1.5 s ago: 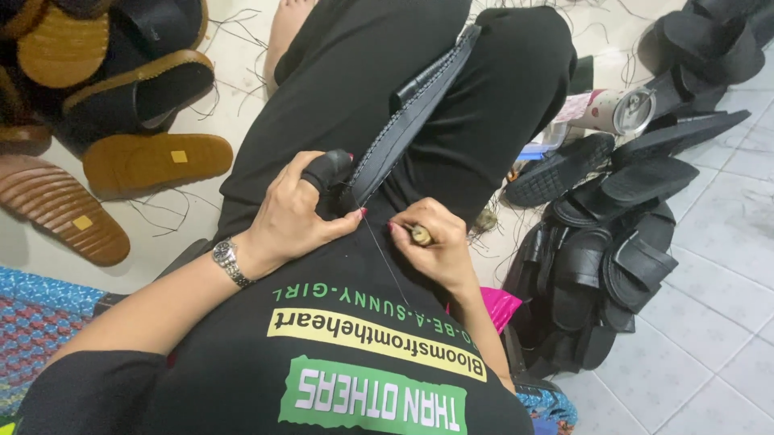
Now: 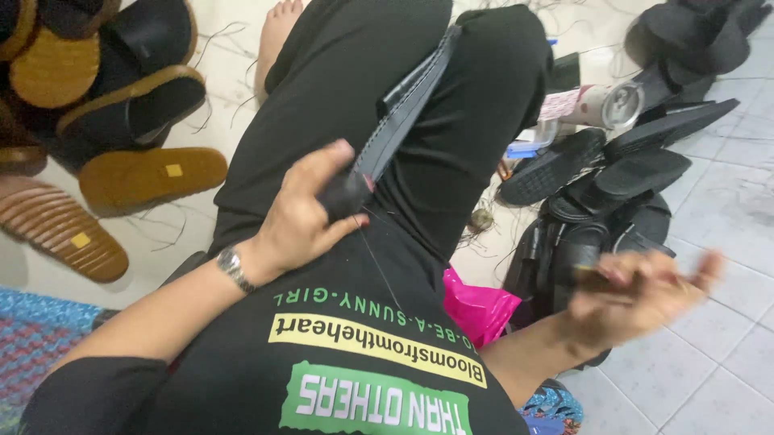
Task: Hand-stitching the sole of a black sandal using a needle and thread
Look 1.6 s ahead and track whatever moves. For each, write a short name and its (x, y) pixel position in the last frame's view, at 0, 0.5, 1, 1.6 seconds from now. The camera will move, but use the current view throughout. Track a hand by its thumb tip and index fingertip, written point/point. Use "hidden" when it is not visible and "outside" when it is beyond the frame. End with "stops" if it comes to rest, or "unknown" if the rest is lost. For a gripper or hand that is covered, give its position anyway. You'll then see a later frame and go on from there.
stitching awl needle with wooden handle: (588, 274) (390, 207) hidden hidden
left hand: (359, 215)/(347, 198) (302, 164)/(263, 160) (354, 222)/(311, 226) (349, 218)/(310, 225)
right hand: (656, 268)/(703, 253) (410, 234)/(395, 200) (397, 226)/(373, 200) (378, 213)/(353, 168)

